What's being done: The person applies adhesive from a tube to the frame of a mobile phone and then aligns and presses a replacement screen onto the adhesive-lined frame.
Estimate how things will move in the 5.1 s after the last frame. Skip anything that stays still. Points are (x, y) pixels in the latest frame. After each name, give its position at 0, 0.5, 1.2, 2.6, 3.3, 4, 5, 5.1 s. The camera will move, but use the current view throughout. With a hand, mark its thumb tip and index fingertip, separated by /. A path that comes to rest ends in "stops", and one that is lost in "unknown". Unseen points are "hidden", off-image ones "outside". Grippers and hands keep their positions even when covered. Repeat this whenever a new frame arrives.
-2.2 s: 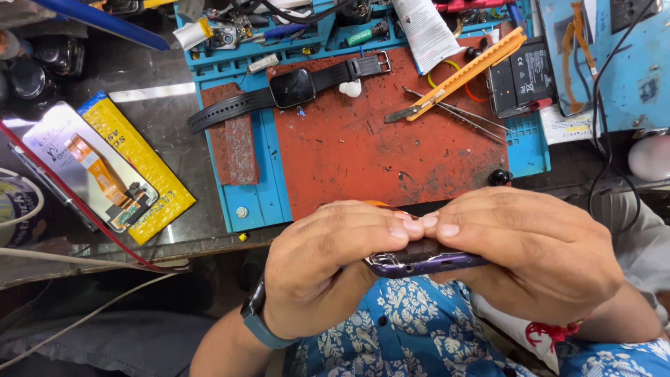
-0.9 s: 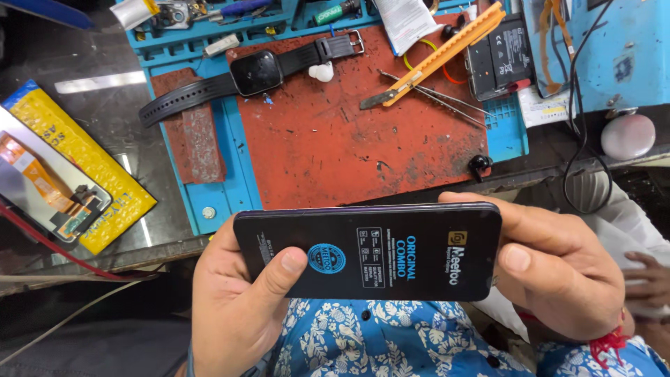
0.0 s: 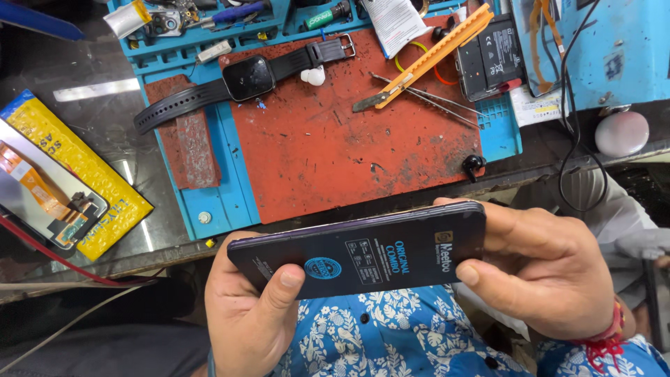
mobile phone with black replacement screen: (357, 252) (396, 246) (398, 247) (385, 243) (384, 225) (368, 246) stops
left hand: (291, 272)/(280, 250) (344, 297)/(342, 253) (369, 294)/(371, 258) (367, 282)/(368, 243) (336, 263)/(326, 220) (308, 271)/(305, 239) stops
right hand: (468, 270)/(443, 206) (473, 230)/(472, 180) (464, 226)/(475, 214) (436, 210)/(453, 180) (478, 193)/(465, 161) (480, 237)/(456, 192) (478, 247)/(459, 176) (473, 251)/(459, 176)

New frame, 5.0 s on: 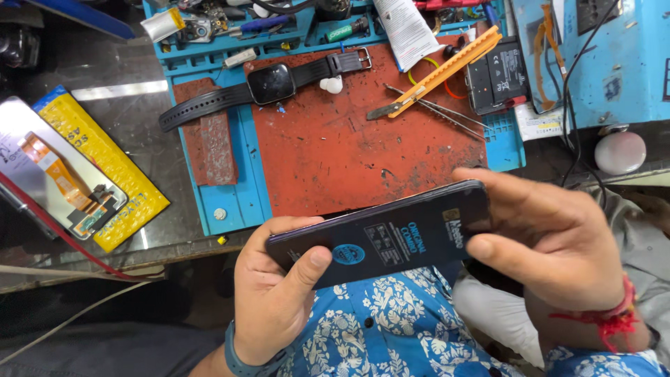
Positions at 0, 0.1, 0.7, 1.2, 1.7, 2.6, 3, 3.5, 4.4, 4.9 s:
mobile phone with black replacement screen: (379, 236) (379, 238) (378, 245) (379, 247) (379, 235) (391, 238) (408, 235) (408, 234) (370, 223) (363, 221)
left hand: (322, 254)/(319, 227) (320, 256)/(317, 229) (316, 264)/(312, 235) (319, 267)/(312, 237) (321, 260)/(315, 227) (388, 267)/(397, 228) (402, 271)/(407, 227) (401, 263)/(405, 231) (314, 226)/(306, 208) (299, 223)/(297, 201)
right hand: (483, 245)/(466, 179) (478, 249)/(466, 179) (475, 258)/(472, 187) (477, 263)/(471, 190) (471, 247)/(452, 203) (474, 231)/(512, 161) (441, 237)/(450, 198) (439, 229)/(446, 195) (445, 240)/(438, 202) (455, 252)/(436, 206)

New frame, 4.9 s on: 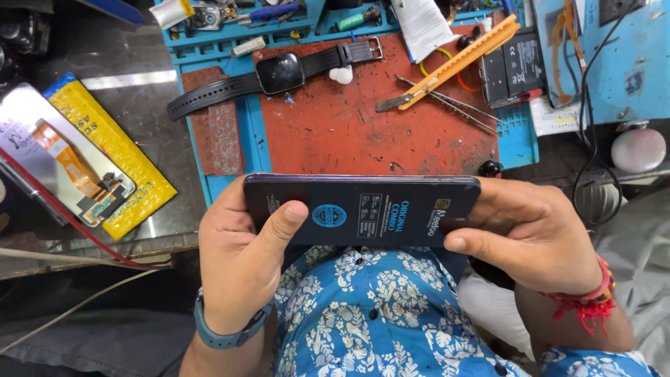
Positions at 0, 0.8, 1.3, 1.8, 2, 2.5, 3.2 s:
mobile phone with black replacement screen: (361, 210) (376, 216) (392, 219) (393, 218) (396, 220) (414, 244) (429, 173)
left hand: (296, 211)/(294, 189) (326, 247)/(315, 215) (351, 265)/(353, 223) (350, 263)/(351, 225) (351, 265)/(351, 227) (388, 262)/(400, 223) (407, 198)/(434, 190)
right hand: (455, 244)/(437, 197) (471, 207)/(475, 167) (472, 195)/(490, 186) (452, 218)/(471, 206) (459, 216)/(487, 191) (435, 257)/(443, 207) (446, 176)/(499, 161)

